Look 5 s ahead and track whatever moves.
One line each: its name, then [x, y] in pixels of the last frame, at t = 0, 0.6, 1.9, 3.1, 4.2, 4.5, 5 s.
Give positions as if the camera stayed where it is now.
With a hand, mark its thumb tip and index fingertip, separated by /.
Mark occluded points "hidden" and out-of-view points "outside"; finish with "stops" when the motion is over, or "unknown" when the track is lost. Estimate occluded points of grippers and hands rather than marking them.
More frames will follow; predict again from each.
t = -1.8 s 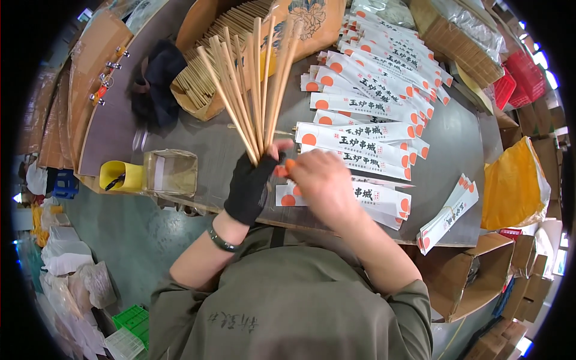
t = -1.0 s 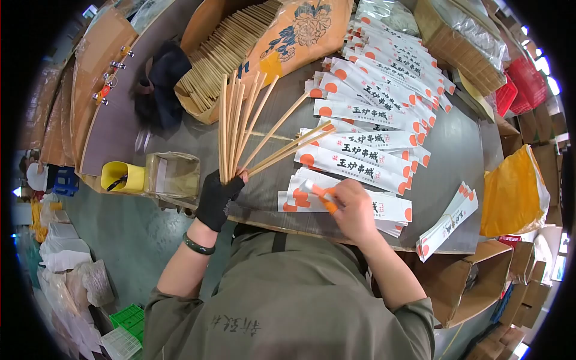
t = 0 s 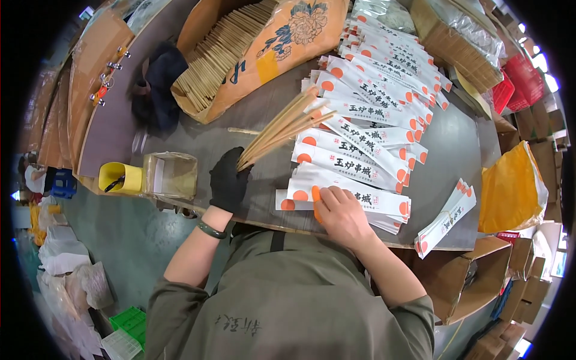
small bunch of wooden chopsticks: [279, 129] [255, 136] [258, 101] [287, 110] [261, 153] [254, 155] [253, 152]
white printed paper sleeve: [358, 197] [358, 198] [359, 145] [365, 147] stops
white printed paper sleeve: hidden hidden [345, 195] [354, 172] [355, 129] stops
white printed paper sleeve: hidden hidden hidden [369, 200] [373, 188] [375, 190] [379, 187]
left hand: [251, 158]/[242, 152] [237, 178]/[238, 178] [265, 148]/[270, 147] [280, 161]/[286, 162] [243, 185]/[236, 188] [232, 188]/[224, 189] [231, 185]/[224, 183]
right hand: [321, 212]/[321, 202] [326, 205]/[330, 200] [331, 181]/[332, 159] [314, 173]/[315, 162] [338, 188]/[346, 187] [341, 186]/[350, 186] [345, 185]/[356, 184]

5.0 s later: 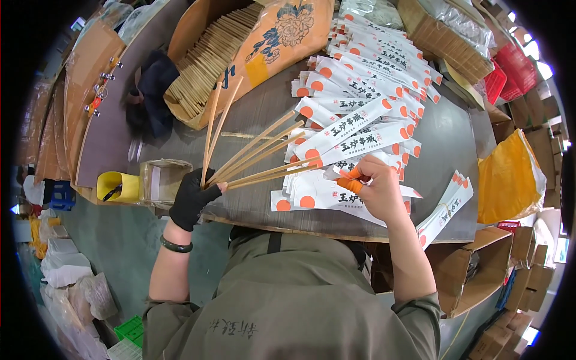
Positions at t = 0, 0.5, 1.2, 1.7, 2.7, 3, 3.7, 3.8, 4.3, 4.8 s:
small bunch of wooden chopsticks: [248, 155] [275, 121] [262, 148] [247, 160] [254, 150] [245, 172] [204, 96] [164, 104] [181, 67] hidden
white printed paper sleeve: [373, 183] [357, 185] [356, 139] [356, 139] [356, 139] [356, 139] hidden hidden hidden hidden
white printed paper sleeve: hidden [369, 199] [361, 197] [372, 190] [360, 123] [360, 123] [360, 123] hidden hidden hidden
white printed paper sleeve: hidden hidden hidden hidden [359, 202] [371, 188] [342, 145] [355, 130] [376, 84] [376, 84]
left hand: [227, 188]/[221, 186] [269, 169]/[276, 163] [248, 178]/[249, 177] [229, 192]/[225, 190] [235, 180]/[240, 186] [233, 196]/[235, 190] [228, 130]/[246, 126] [192, 127]/[206, 125] [190, 91]/[183, 95] [228, 69]/[219, 79]
right hand: [340, 182]/[352, 181] [305, 195]/[307, 185] [332, 196]/[337, 193] [343, 189]/[353, 188] [326, 207]/[328, 200] [333, 189]/[340, 188] [315, 159]/[316, 141] [342, 153]/[341, 133] [329, 210]/[328, 171] [319, 214]/[319, 182]

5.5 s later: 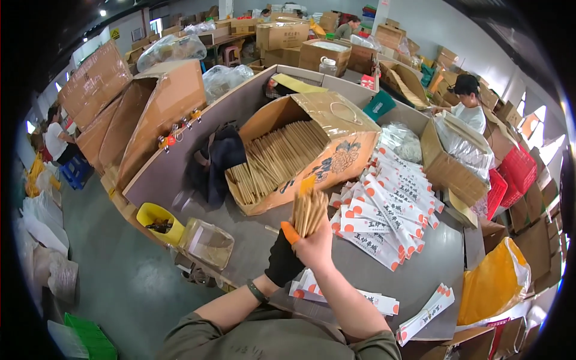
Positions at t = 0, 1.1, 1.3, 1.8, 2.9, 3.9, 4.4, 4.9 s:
large bunch of wooden chopsticks: [308, 216] [265, 221] [275, 226] [276, 235] [283, 259] [281, 219] [271, 230] [277, 235]
white printed paper sleeve: [356, 297] [353, 296] [353, 297] [360, 291] [371, 289] [375, 266] stops
white printed paper sleeve: hidden hidden hidden hidden hidden [356, 296] [369, 286] [377, 285]
left hand: [313, 249]/[301, 224] [277, 265]/[278, 252] [277, 266]/[275, 257] [270, 267]/[265, 255] [251, 256]/[251, 248] [281, 261]/[278, 255] [261, 271]/[258, 260] [252, 271]/[253, 257]
right hand: [279, 231]/[306, 196] [327, 305]/[327, 290] [328, 305]/[326, 294] [330, 293]/[335, 292] [342, 290]/[347, 287] [323, 301]/[324, 294] [343, 280]/[350, 283] [346, 288]/[351, 284]

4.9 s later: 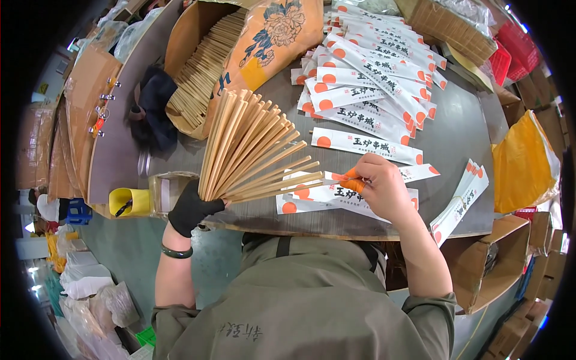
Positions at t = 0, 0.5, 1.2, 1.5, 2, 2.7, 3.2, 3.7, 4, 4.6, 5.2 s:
large bunch of wooden chopsticks: [239, 148] [223, 100] [225, 131] [223, 137] [244, 113] [232, 131] [247, 143] [262, 115] [235, 113] [237, 129] [217, 139]
white printed paper sleeve: [383, 175] [353, 151] [366, 135] [366, 135] [366, 135] [366, 135] [366, 135] hidden hidden hidden hidden
white printed paper sleeve: hidden hidden [360, 196] [373, 178] [356, 177] [354, 121] stops
white printed paper sleeve: hidden hidden hidden hidden [367, 196] [367, 190] [382, 178] [366, 163] [357, 143] stops
white printed paper sleeve: hidden hidden hidden hidden hidden hidden hidden hidden hidden [361, 199] [379, 181]
left hand: [226, 204]/[225, 186] [266, 153]/[261, 142] [245, 179]/[242, 174] [232, 188]/[226, 174] [270, 175]/[262, 159] [249, 181]/[245, 173] [236, 188]/[228, 170] [253, 172]/[250, 158] [255, 156]/[249, 151] [248, 176]/[244, 174] [234, 187]/[225, 174]
right hand: [346, 186]/[351, 178] [318, 177]/[319, 163] [324, 199]/[326, 194] [343, 175]/[354, 175] [310, 186]/[309, 174] [331, 194]/[337, 191] [345, 176]/[351, 172] [322, 176]/[325, 169] [320, 187]/[319, 168] [330, 212]/[325, 201] [346, 177]/[353, 180]

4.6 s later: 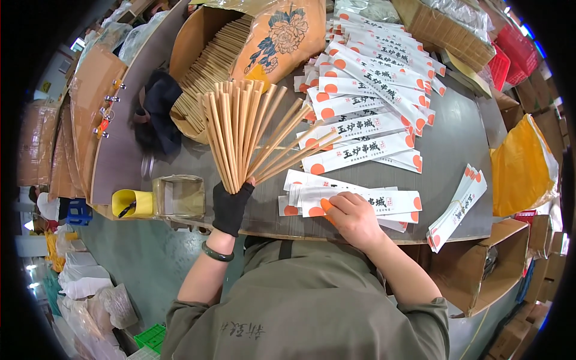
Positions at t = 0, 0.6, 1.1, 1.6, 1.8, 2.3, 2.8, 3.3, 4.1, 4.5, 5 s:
large bunch of wooden chopsticks: [241, 135] [222, 144] [219, 148] [213, 146] [218, 147] [262, 109] [237, 137] [233, 152] [249, 122] [242, 142] [240, 154]
white printed paper sleeve: [362, 202] [378, 185] [370, 199] [374, 191] [376, 191] [342, 182] [329, 181] stops
white printed paper sleeve: hidden hidden hidden hidden hidden hidden [362, 201] [375, 188] [356, 147] stops
left hand: [252, 181]/[247, 179] [238, 191]/[229, 179] [234, 194]/[228, 187] [224, 193]/[214, 179] [224, 194]/[216, 179] [280, 166]/[278, 164] [250, 183]/[245, 175] [239, 199]/[235, 188] [262, 170]/[257, 164] [251, 187]/[245, 181] [238, 199]/[232, 189]
right hand: [331, 216]/[326, 206] [347, 182]/[353, 185] [334, 202]/[345, 202] [336, 195]/[354, 196] [336, 196]/[352, 197] [325, 184]/[324, 170] [332, 213]/[330, 204] [339, 191]/[350, 191] [335, 217]/[333, 202] [339, 216]/[337, 206] [344, 193]/[355, 194]

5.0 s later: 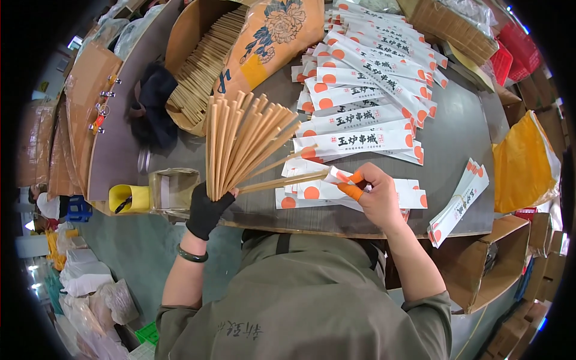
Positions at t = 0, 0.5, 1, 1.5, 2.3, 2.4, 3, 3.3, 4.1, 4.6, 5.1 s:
large bunch of wooden chopsticks: [236, 146] [256, 107] [236, 131] [238, 138] [240, 120] [234, 124] [230, 137] [232, 133] [262, 135] [259, 120] [237, 134]
white printed paper sleeve: [373, 189] [364, 152] [364, 152] [364, 152] hidden hidden hidden hidden hidden hidden hidden
white printed paper sleeve: hidden [362, 188] [366, 188] [379, 177] [362, 150] stops
white printed paper sleeve: hidden hidden hidden hidden [360, 189] [364, 191] [373, 183] [379, 173] [363, 188] [363, 188] [368, 191]
single wooden chopstick: hidden hidden hidden hidden hidden hidden [279, 182] [280, 180] [447, 200] hidden hidden
left hand: [234, 192]/[229, 182] [269, 161]/[267, 158] [250, 177]/[243, 169] [238, 193]/[234, 181] [258, 166]/[253, 163] [250, 173]/[246, 169] [229, 185]/[221, 175] [228, 184]/[221, 173] [257, 187]/[256, 181] [248, 161]/[240, 155] [250, 180]/[245, 176]
right hand: [343, 186]/[354, 187] [329, 195]/[328, 177] [334, 192]/[342, 188] [344, 175]/[354, 173] [333, 206]/[329, 194] [331, 201]/[332, 190] [345, 186]/[352, 183] [350, 179]/[356, 176] [480, 218]/[476, 209] [367, 221]/[370, 215] [338, 199]/[341, 194]

